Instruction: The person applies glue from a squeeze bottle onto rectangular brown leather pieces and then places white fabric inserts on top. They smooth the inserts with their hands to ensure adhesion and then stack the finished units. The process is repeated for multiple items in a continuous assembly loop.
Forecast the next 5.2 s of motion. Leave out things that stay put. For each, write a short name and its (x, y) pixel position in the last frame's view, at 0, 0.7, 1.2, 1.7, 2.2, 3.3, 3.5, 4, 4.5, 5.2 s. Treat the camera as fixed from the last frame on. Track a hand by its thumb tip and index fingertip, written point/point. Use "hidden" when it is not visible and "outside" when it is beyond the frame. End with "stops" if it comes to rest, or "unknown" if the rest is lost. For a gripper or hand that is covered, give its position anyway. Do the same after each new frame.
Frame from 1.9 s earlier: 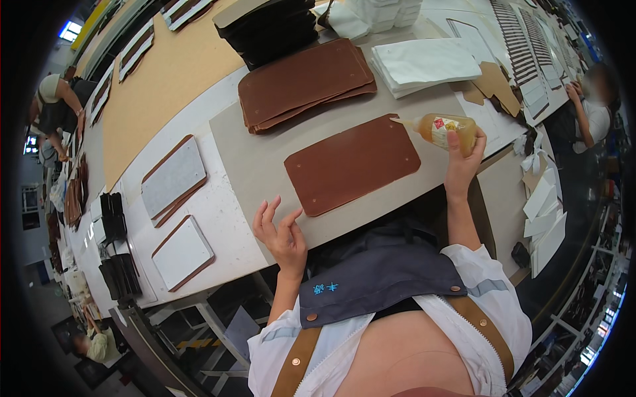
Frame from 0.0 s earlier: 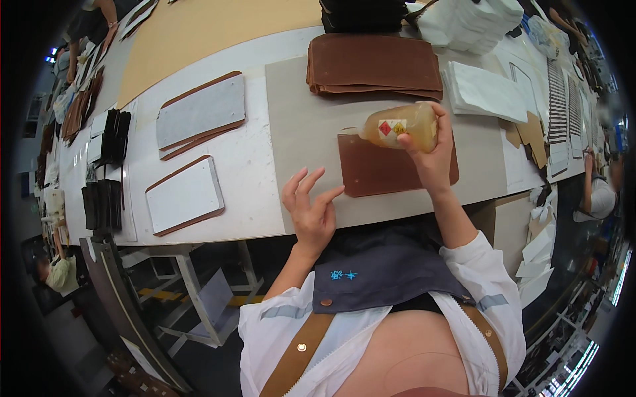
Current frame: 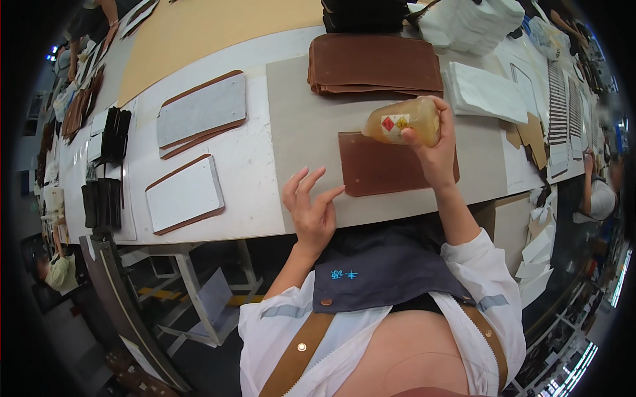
glue squeeze bottle: (402, 123) (398, 123) (406, 158) (503, 129) (498, 127) (503, 170) (507, 186) (493, 210) (484, 212) (451, 216)
left hand: (323, 199)/(339, 190) (315, 203)/(331, 193) (313, 203)/(330, 193) (307, 204)/(323, 193) stops
right hand: (397, 133)/(421, 102) (396, 129)/(408, 97) (420, 156)/(413, 126) (521, 128)/(517, 115) (508, 124)/(510, 114) (515, 167)/(516, 152) (528, 187)/(518, 172) (501, 215)/(509, 209) (487, 217)/(501, 213) (446, 228)/(472, 206)

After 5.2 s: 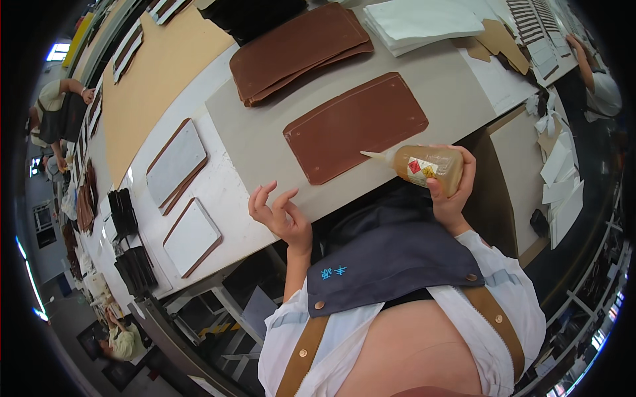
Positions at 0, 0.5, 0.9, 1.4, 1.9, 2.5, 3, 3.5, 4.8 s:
glue squeeze bottle: (425, 167) (372, 180) (417, 104) (494, 68) (494, 75) stops
white fabric insert: (423, 22) (423, 22) (423, 22) (423, 22) (423, 22) (429, 20) (430, 15) outside (328, 66)
left hand: (282, 203)/(293, 192) (282, 205)/(290, 192) (280, 206)/(286, 194) (274, 204)/(281, 193) (257, 178)/(259, 165) (294, 116)/(310, 111) (384, 44)/(393, 19) (394, 46)/(393, 28) (230, 59)/(241, 66)
right hand: (425, 181)/(451, 146) (372, 202)/(394, 155) (452, 99)/(427, 88) (492, 74)/(478, 57) (436, 62)/(418, 55) (383, 34)/(390, 33) (386, 23)/(388, 23) outside (411, 59)/(397, 59)

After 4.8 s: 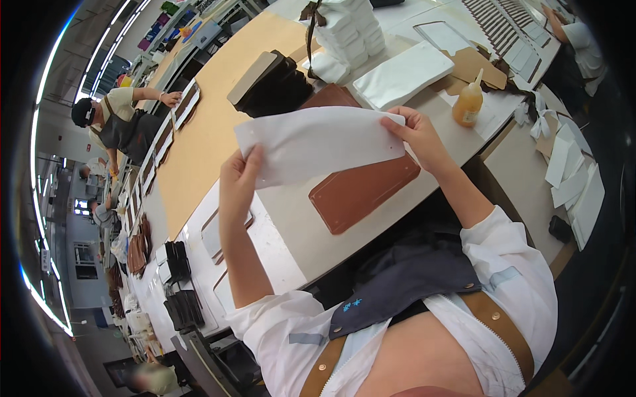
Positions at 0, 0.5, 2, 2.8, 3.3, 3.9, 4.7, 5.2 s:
white fabric insert: (320, 145) (353, 175) (364, 183) stops
left hand: (257, 148)/(266, 150) (306, 196)/(305, 190) (332, 211)/(322, 203) (331, 212)/(321, 203) (331, 214)/(320, 204) stops
right hand: (384, 121)/(376, 124) (398, 136)/(394, 140) (400, 141)/(401, 142) (398, 149)/(393, 139) (399, 150)/(395, 143) (400, 151)/(396, 140) (399, 153)/(395, 140) (408, 157)/(398, 139)

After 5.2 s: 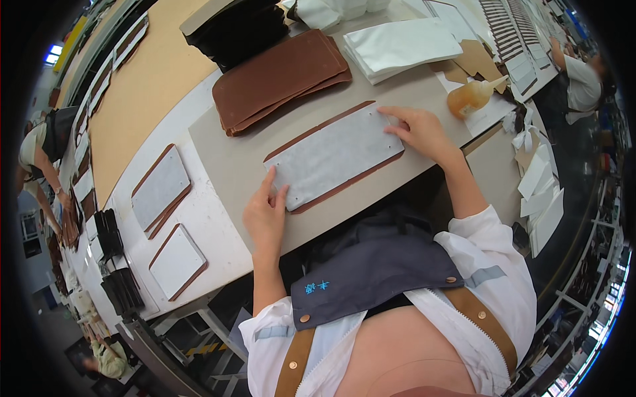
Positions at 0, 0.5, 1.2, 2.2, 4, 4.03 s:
left hand: (286, 190)/(273, 170) (287, 191)/(274, 168) (279, 198)/(282, 176) (277, 213)/(278, 184) (308, 209)/(272, 183) (309, 210)/(274, 184)
right hand: (389, 133)/(381, 111) (391, 140)/(388, 118) (364, 166)/(368, 114) (318, 237)/(294, 188) (389, 175)/(399, 126) (389, 175)/(399, 126)

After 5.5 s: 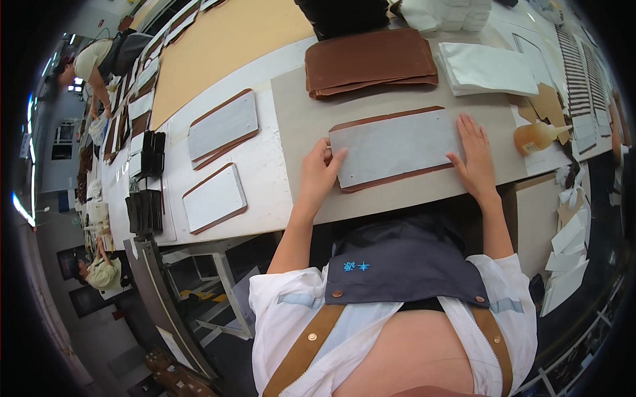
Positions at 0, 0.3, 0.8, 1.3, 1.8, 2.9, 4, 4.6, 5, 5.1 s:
glue squeeze bottle: (536, 137) (536, 137) (536, 137) (536, 137) (536, 137) (530, 130) (508, 141) stops
brown leather piece: (395, 148) (273, 134) (220, 130) (224, 127) stops
white fabric insert: (395, 147) (273, 133) (220, 129) stops
brown leather piece: (369, 60) (369, 60) (369, 60) (369, 60) (375, 57) (408, 142) (405, 150) stops
left hand: (339, 147)/(333, 144) (216, 137)/(222, 138) (183, 138)/(183, 138) (334, 84)/(329, 66) (349, 74)/(346, 72) (393, 174)/(391, 170) (405, 214)/(409, 176) (373, 199)/(388, 191) (334, 189)/(342, 180) (336, 190)/(344, 181)

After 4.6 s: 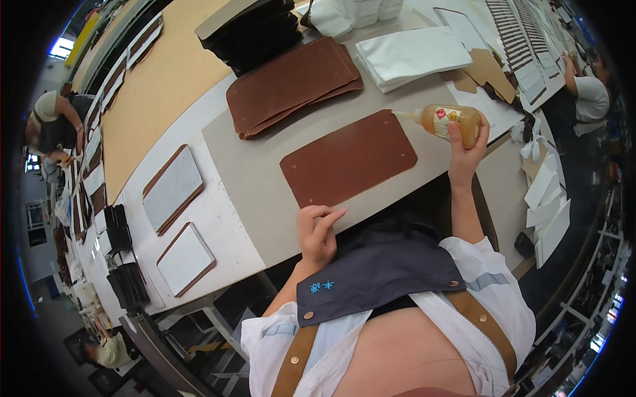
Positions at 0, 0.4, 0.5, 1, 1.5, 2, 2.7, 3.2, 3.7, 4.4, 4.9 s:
glue squeeze bottle: (448, 122) (450, 124) (450, 125) (450, 125) (449, 126) (433, 131) (388, 141) (343, 157) (311, 147) (311, 139) (328, 168)
left hand: (330, 220)/(341, 209) (289, 221)/(293, 212) (292, 221)/(296, 212) (294, 222)/(299, 212) (292, 221)/(299, 213) (293, 222)/(302, 214) (297, 223)/(304, 214) (302, 225)/(308, 215) (302, 227)/(306, 217) (291, 228)/(293, 218) (286, 228)/(289, 218)
right hand: (451, 123)/(471, 111) (453, 123)/(472, 113) (453, 124)/(473, 113) (453, 125)/(472, 114) (450, 127)/(472, 115) (432, 133)/(458, 116) (387, 147)/(415, 119) (344, 164)/(369, 126) (320, 152)/(334, 106) (319, 141)/(323, 101) (341, 169)/(337, 129)

